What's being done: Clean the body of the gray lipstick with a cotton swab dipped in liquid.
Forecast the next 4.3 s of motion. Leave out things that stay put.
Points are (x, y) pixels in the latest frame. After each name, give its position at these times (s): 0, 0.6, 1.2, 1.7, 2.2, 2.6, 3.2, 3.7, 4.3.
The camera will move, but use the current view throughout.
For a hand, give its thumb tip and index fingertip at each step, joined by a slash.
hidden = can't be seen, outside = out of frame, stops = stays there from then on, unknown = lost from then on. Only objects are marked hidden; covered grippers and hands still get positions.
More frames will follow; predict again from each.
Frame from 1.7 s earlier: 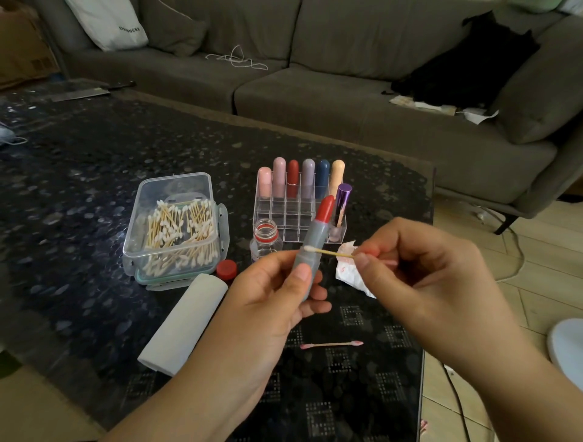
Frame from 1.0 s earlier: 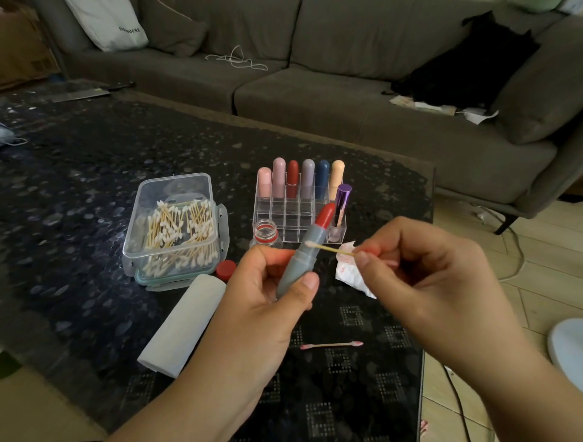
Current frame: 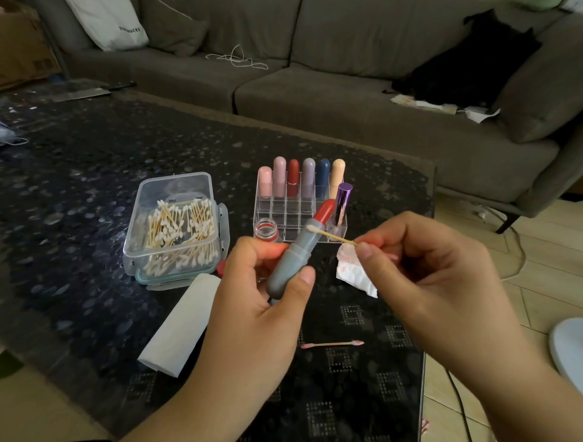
wooden cotton swab: (348, 242) (355, 234) (339, 255) (355, 236) (339, 258) (339, 259) (341, 258) (350, 254) (344, 251)
left hand: (318, 267)/(300, 253) (303, 243)/(316, 253) (294, 246)/(310, 261) (314, 274)/(319, 252) (313, 269)/(306, 247) (311, 267)/(303, 245) (306, 267)/(307, 240) (307, 267)/(314, 244) (302, 245)/(331, 257)
right hand: (354, 252)/(358, 263) (367, 243)/(367, 252) (342, 265)/(349, 277) (359, 246)/(363, 258) (345, 263)/(351, 280) (349, 264)/(350, 280) (353, 266)/(353, 275) (354, 261)/(359, 268) (343, 244)/(351, 264)

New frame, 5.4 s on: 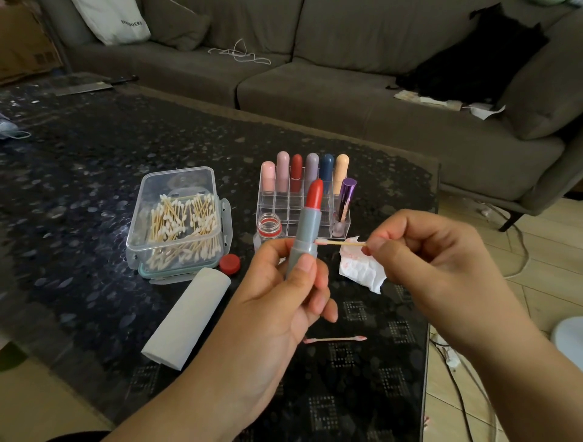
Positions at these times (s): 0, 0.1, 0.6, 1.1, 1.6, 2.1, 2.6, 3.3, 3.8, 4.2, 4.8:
gray lipstick with red tip: (307, 233) (307, 233) (318, 241) (320, 236) (316, 237) (323, 238) (315, 237) (312, 236) (312, 238) (306, 235) (318, 235)
left hand: (312, 261)/(322, 250) (312, 260)/(323, 249) (310, 259)/(345, 255) (328, 270)/(332, 255) (316, 254)/(348, 256) (316, 258)/(358, 266) (308, 255)/(350, 258) (307, 252)/(346, 256) (312, 257)/(336, 258) (295, 248)/(325, 248) (321, 268)/(336, 255)
right hand: (365, 242)/(365, 262) (360, 244)/(360, 265) (363, 243)/(359, 261) (379, 243)/(366, 257) (365, 246)/(367, 263) (377, 247)/(365, 263) (369, 249)/(368, 262) (361, 250)/(365, 262) (358, 258)/(361, 263) stops

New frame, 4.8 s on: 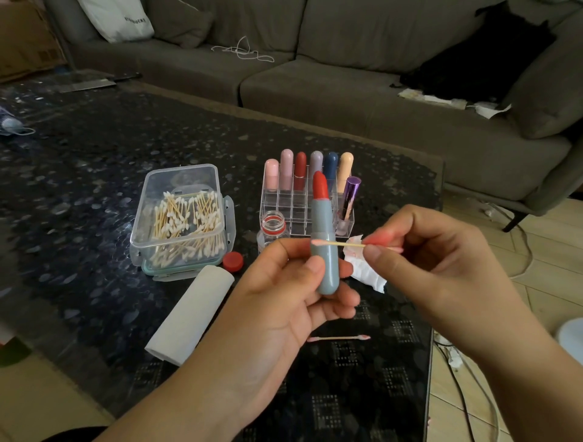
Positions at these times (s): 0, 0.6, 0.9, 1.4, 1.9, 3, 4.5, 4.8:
wooden cotton swab: (357, 245) (370, 239) (358, 248) (366, 241) (355, 250) (357, 253) (368, 244) (369, 242)
left hand: (327, 266)/(341, 253) (338, 274)/(352, 259) (355, 264)/(343, 256) (328, 265)/(342, 246) (344, 274)/(333, 259) (344, 278)/(319, 264) (321, 257)/(343, 257) (313, 252)/(351, 261)
right hand: (360, 255)/(365, 257) (377, 249)/(377, 251) (361, 259)/(368, 263) (369, 250)/(372, 254) (356, 261)/(364, 264) (359, 262)/(369, 270) (372, 252)/(379, 261) (373, 249)/(381, 259)

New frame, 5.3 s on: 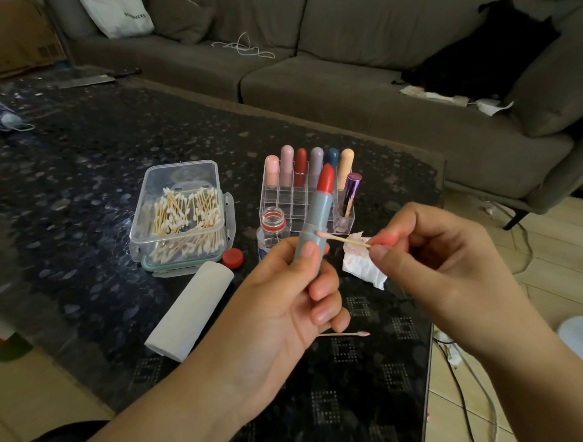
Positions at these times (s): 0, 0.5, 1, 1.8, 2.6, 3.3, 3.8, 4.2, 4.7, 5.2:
gray lipstick with red tip: (316, 223) (321, 228) (325, 230) (319, 228) (315, 229) (320, 234) (299, 225) (286, 229) (296, 248) (284, 248)
wooden cotton swab: (361, 243) (363, 241) (359, 243) (372, 237) (360, 248) (360, 249) (375, 235) (374, 243) (367, 265) (336, 303)
left hand: (323, 249)/(336, 260) (322, 248)/(351, 255) (325, 253)/(346, 262) (324, 252)/(336, 259) (324, 250)/(335, 257) (308, 241)/(355, 262) (297, 236)/(330, 251) (288, 243)/(301, 248) (306, 272)/(307, 261) (287, 270)/(295, 262)
right hand: (363, 253)/(380, 266) (367, 249)/(377, 260) (363, 252)/(372, 261) (376, 241)/(386, 254) (365, 253)/(380, 267) (363, 253)/(377, 267) (382, 242)/(383, 251) (376, 243)/(377, 260) (371, 269)/(368, 273) (336, 301)/(333, 304)

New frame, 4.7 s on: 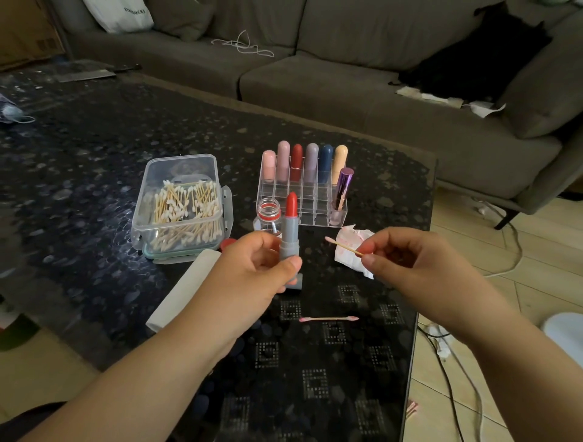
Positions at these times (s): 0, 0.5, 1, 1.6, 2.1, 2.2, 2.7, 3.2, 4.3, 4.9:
gray lipstick with red tip: (290, 235) (278, 235) (275, 260) (260, 269) (269, 266) (269, 265) (268, 267) (264, 273) stops
wooden cotton swab: (355, 252) (327, 289) (330, 275) (306, 264) (341, 250) (345, 250) (353, 248) (345, 252) (329, 264) (330, 271)
gray lipstick cap: (292, 283) (292, 283) (292, 283) (287, 279) (318, 257) (320, 258) (323, 255) (304, 262) (277, 248) (276, 251)
left hand: (299, 258)/(300, 248) (281, 256)/(289, 249) (289, 274)/(277, 269) (271, 283)/(263, 275) (279, 281)/(272, 276) (280, 280)/(271, 276) (284, 277)/(273, 264) (297, 268)/(272, 239) (278, 246)/(300, 243) (278, 249)/(298, 249)
right hand: (359, 255)/(356, 259) (327, 287)/(324, 289) (332, 273)/(323, 274) (289, 277)/(294, 263) (316, 260)/(321, 250) (318, 262)/(321, 250) (320, 263)/(324, 251) (302, 283)/(303, 265) (328, 262)/(321, 266) (326, 267)/(325, 274)

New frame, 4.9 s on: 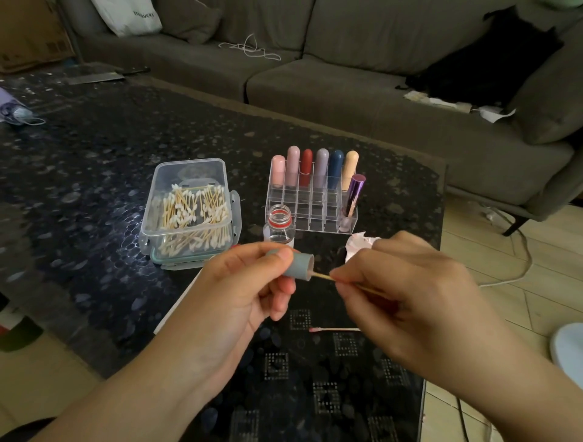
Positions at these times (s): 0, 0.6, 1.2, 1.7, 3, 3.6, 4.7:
gray lipstick with red tip: (276, 283) (276, 283) (276, 283) (276, 283) (276, 283) (276, 283) (365, 270)
wooden cotton swab: (346, 283) (358, 281) (360, 283) (362, 279) (357, 271) hidden hidden
gray lipstick cap: (292, 263) (301, 269) (308, 269) (302, 270) (279, 258) (212, 247) (322, 284)
left hand: (294, 261)/(314, 261) (298, 267)/(320, 264) (309, 275)/(324, 262) (310, 269)/(322, 259) (299, 260)/(302, 240) (227, 238)/(233, 242) (380, 307)/(364, 313)
right hand: (343, 280)/(340, 286) (349, 284)/(345, 290) (351, 285)/(350, 293) (354, 283)/(349, 286) (348, 275)/(352, 283) (292, 292)/(293, 257) (360, 252)/(352, 263)

